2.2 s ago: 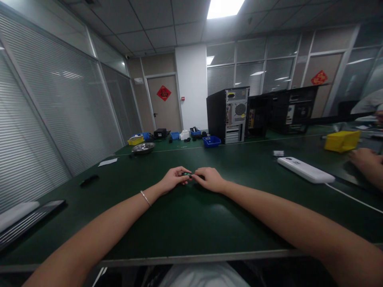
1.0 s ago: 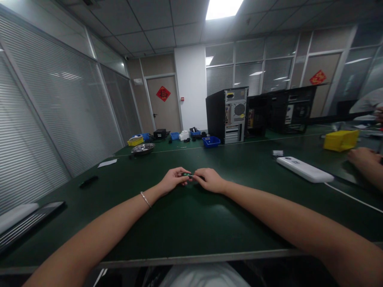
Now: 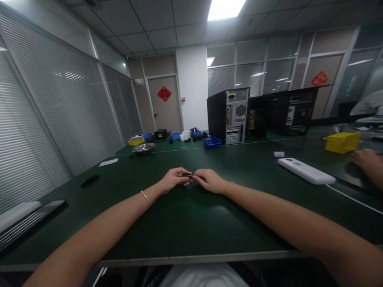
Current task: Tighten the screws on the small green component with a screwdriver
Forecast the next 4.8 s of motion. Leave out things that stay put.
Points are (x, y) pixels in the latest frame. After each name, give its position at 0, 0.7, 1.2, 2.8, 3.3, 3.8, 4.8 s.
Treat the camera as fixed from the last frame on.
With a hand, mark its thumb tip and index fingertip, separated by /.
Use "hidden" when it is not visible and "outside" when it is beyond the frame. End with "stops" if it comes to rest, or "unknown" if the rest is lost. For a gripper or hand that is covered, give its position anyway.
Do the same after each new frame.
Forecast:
dark-handled screwdriver: hidden hidden hidden hidden hidden outside (219, 170)
right hand: (195, 179)/(194, 183) (195, 171)/(196, 175) (188, 178)/(188, 179) unknown

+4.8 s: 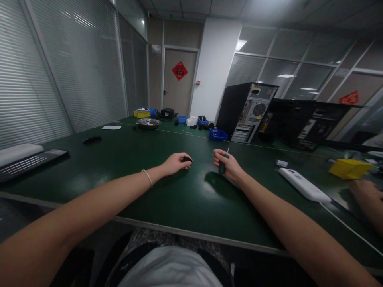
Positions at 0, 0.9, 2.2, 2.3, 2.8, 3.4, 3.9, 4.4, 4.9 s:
small green and black component: (187, 159) (188, 160) (189, 169) (189, 169) (188, 168) (187, 165) (186, 166) (184, 157) (186, 157)
dark-handled screwdriver: (223, 163) (217, 165) (204, 167) (204, 168) (203, 170) (206, 165) (210, 160) (204, 163) (200, 165)
left hand: (193, 164)/(193, 162) (191, 165)/(194, 161) (191, 173)/(196, 170) (192, 173)/(196, 170) (192, 172)/(195, 168) (189, 166)/(193, 161) (191, 171)/(191, 163) (188, 160)/(190, 156) (186, 159)/(192, 157)
right hand: (217, 156)/(217, 154) (209, 156)/(207, 152) (194, 171)/(189, 165) (194, 171)/(188, 165) (193, 171)/(186, 163) (197, 163)/(198, 147) (203, 157)/(202, 152) (198, 165)/(197, 157) (194, 169)/(194, 162)

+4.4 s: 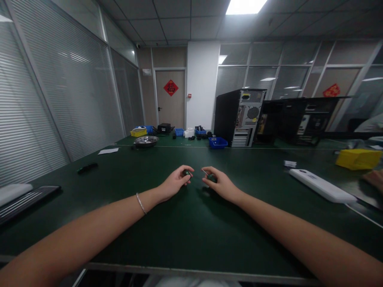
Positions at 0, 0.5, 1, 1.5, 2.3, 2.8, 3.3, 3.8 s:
left hand: (193, 177)/(194, 171) (190, 175)/(196, 171) (193, 177)/(199, 175) (195, 182)/(199, 179) (195, 183)/(199, 178) (195, 184)/(199, 179) (194, 181)/(198, 176) (193, 179)/(197, 174)
right hand: (204, 180)/(201, 171) (201, 186)/(199, 177) (203, 181)/(202, 185) (204, 183)/(202, 183) (203, 182)/(202, 183) (204, 184)/(201, 184) (202, 183)/(200, 182) (202, 183)/(199, 181)

